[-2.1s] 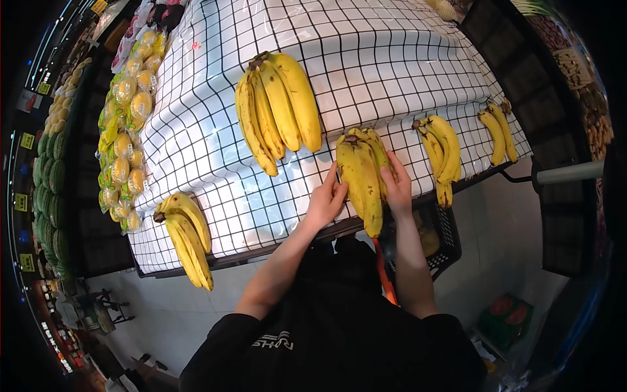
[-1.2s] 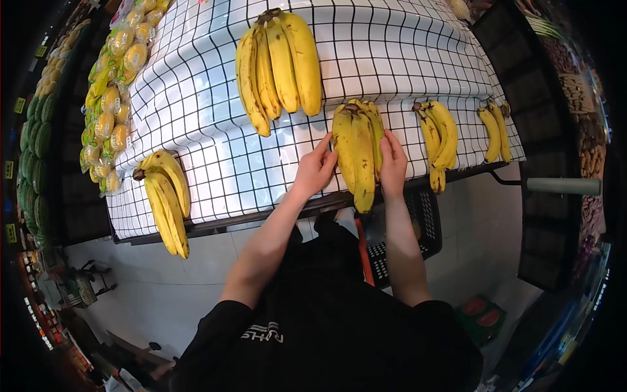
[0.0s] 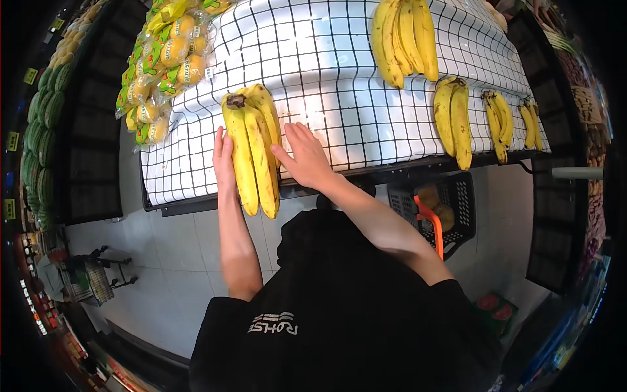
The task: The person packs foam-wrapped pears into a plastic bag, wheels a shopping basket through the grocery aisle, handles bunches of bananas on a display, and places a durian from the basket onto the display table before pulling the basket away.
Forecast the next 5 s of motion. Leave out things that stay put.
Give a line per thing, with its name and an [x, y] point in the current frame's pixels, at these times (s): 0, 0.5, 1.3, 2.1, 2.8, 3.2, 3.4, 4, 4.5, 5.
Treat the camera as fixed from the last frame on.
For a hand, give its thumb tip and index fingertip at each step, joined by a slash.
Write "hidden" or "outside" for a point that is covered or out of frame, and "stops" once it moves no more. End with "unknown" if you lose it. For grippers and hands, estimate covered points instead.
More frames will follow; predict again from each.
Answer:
long yellow banana bunch: [252, 147] [269, 147] [345, 165] [349, 177] [330, 159] [328, 144] [323, 141] [318, 137] stops
left hand: [230, 137]/[227, 127] [245, 139]/[231, 131] [332, 183]/[287, 129] [323, 191]/[322, 137] [313, 144]/[315, 128] [310, 129]/[313, 118] [303, 129]/[303, 116] [296, 127]/[297, 115] [297, 125]/[290, 112] [296, 127]/[289, 113]
right hand: [274, 149]/[289, 125] [275, 148]/[288, 113] [374, 164]/[343, 136] [365, 199]/[372, 152] [342, 150]/[341, 128] [338, 138]/[340, 117] [333, 136]/[338, 114] [326, 134]/[334, 110] stops

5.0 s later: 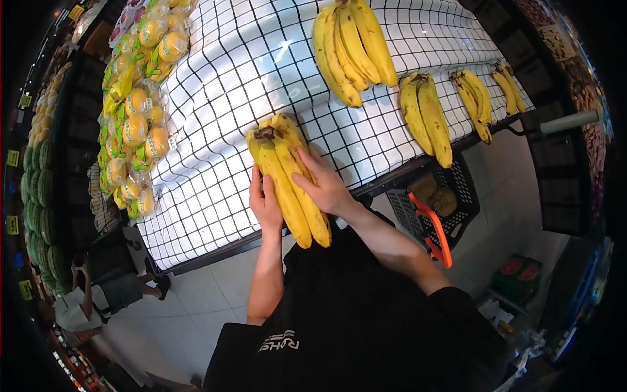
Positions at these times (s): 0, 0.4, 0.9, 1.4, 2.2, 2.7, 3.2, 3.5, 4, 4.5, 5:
long yellow banana bunch: [288, 179] [288, 180] [284, 177] [289, 178] [287, 177] [279, 169] [279, 169] [279, 169] [279, 169] hidden hidden
black shopping basket with orange handle: [434, 201] [434, 201] [434, 201] [434, 201] [434, 201] [436, 200] [430, 202] [428, 200] [441, 198] [453, 198] [466, 195]
left hand: [267, 176]/[258, 162] [259, 173]/[262, 160] [255, 176]/[253, 161] [260, 178]/[258, 162] [261, 178]/[262, 163] [270, 199]/[266, 178] [454, 237]/[455, 225] [451, 229]/[442, 224] [467, 219]/[457, 214] [483, 209]/[474, 203] [502, 201]/[497, 198]
right hand: [297, 177]/[303, 149] [293, 171]/[300, 148] [290, 172]/[299, 147] [298, 181]/[308, 155] [395, 217]/[394, 205] [443, 254]/[449, 246] [433, 251]/[434, 248] [438, 248]/[438, 245] [463, 227]/[456, 232] [481, 216]/[476, 221] [500, 211]/[494, 216]

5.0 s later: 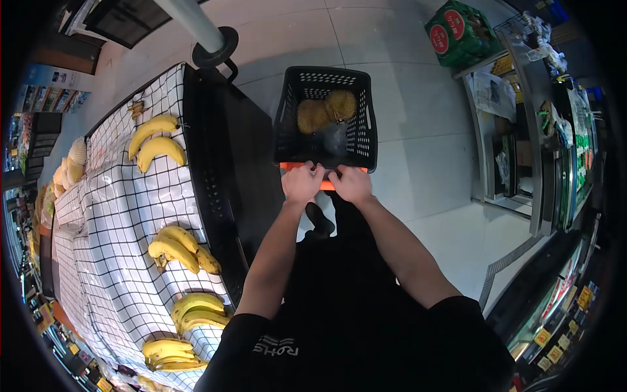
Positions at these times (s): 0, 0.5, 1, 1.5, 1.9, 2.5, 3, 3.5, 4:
black shopping basket with orange handle: [325, 120] [335, 62] [325, 31] [304, 4] outside outside outside outside outside
left hand: [319, 167]/[313, 171] [326, 110]/[319, 118] [325, 71]/[320, 83] [322, 33]/[318, 48] [327, 19]/[314, 35] outside/[304, 6] outside outside outside
right hand: [333, 174]/[339, 175] [340, 114]/[346, 119] [340, 73]/[347, 80] [331, 32]/[339, 38] [323, 16]/[329, 21] outside outside outside outside

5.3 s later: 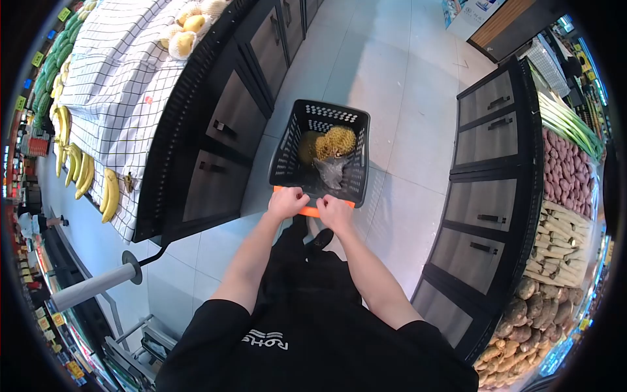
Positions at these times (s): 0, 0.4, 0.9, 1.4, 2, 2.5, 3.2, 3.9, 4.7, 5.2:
black shopping basket with orange handle: [322, 153] [321, 114] [318, 77] [323, 55] [334, 33] [337, 24] [338, 1] outside outside outside
left hand: [305, 197]/[300, 199] [315, 156]/[311, 159] [318, 116]/[315, 122] [320, 87]/[316, 93] [323, 59]/[317, 65] [325, 44]/[319, 50] [334, 13]/[329, 19] [338, 2]/[334, 7] outside outside
right hand: [320, 199]/[325, 205] [329, 157]/[334, 162] [332, 117]/[337, 123] [332, 88]/[337, 96] [335, 59]/[339, 67] [337, 48]/[340, 56] [344, 18]/[347, 24] [346, 7]/[350, 13] outside/[354, 1] outside

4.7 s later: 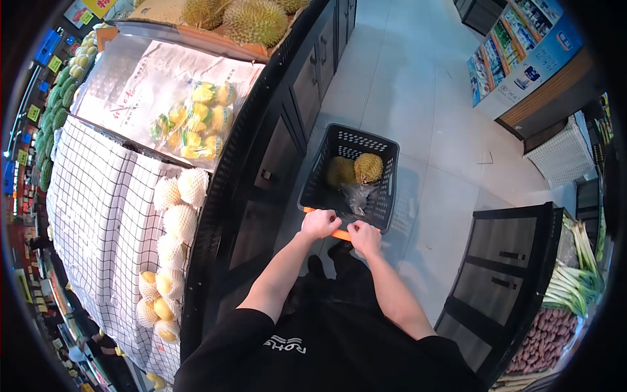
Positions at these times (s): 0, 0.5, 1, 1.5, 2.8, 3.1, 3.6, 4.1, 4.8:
black shopping basket with orange handle: [350, 177] [361, 160] [369, 142] [372, 105] [392, 59] [397, 57] [399, 47] [397, 34] [397, 24]
left hand: [338, 220]/[332, 221] [345, 200]/[337, 202] [349, 178]/[344, 179] [362, 136]/[357, 139] [380, 77]/[374, 81] [381, 71]/[375, 75] [384, 59]/[379, 63] [390, 45]/[386, 49] [394, 34]/[390, 38]
right hand: [349, 225]/[354, 229] [355, 207]/[357, 209] [362, 182]/[364, 187] [371, 141]/[374, 146] [388, 81]/[390, 90] [391, 75]/[393, 84] [393, 64]/[396, 71] [398, 50]/[400, 57] [402, 39]/[403, 44]

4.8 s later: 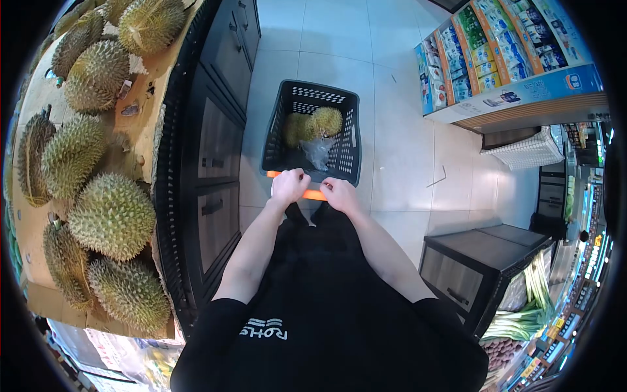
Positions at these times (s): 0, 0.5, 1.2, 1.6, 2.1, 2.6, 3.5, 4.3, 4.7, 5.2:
black shopping basket with orange handle: [312, 133] [322, 109] [331, 94] [329, 89] [321, 66] [320, 57] [323, 75] [315, 118] stops
yellow-green durian: [326, 122] [326, 122] [326, 122] [326, 122] [326, 122] [326, 122] [326, 122] [334, 132] stops
left hand: [307, 177]/[303, 178] [309, 150]/[304, 152] [311, 134]/[302, 136] [308, 127]/[301, 131] [306, 92]/[300, 99] [304, 81]/[299, 87] [298, 81]/[292, 88] [317, 93]/[316, 102] [320, 93]/[322, 104] [320, 92]/[324, 102]
right hand: [322, 185]/[325, 186] [325, 159]/[328, 166] [327, 160]/[325, 155] [328, 154]/[323, 146] [314, 121]/[315, 117] [311, 110]/[315, 106] [345, 81]/[344, 86] [344, 79]/[349, 84] stops

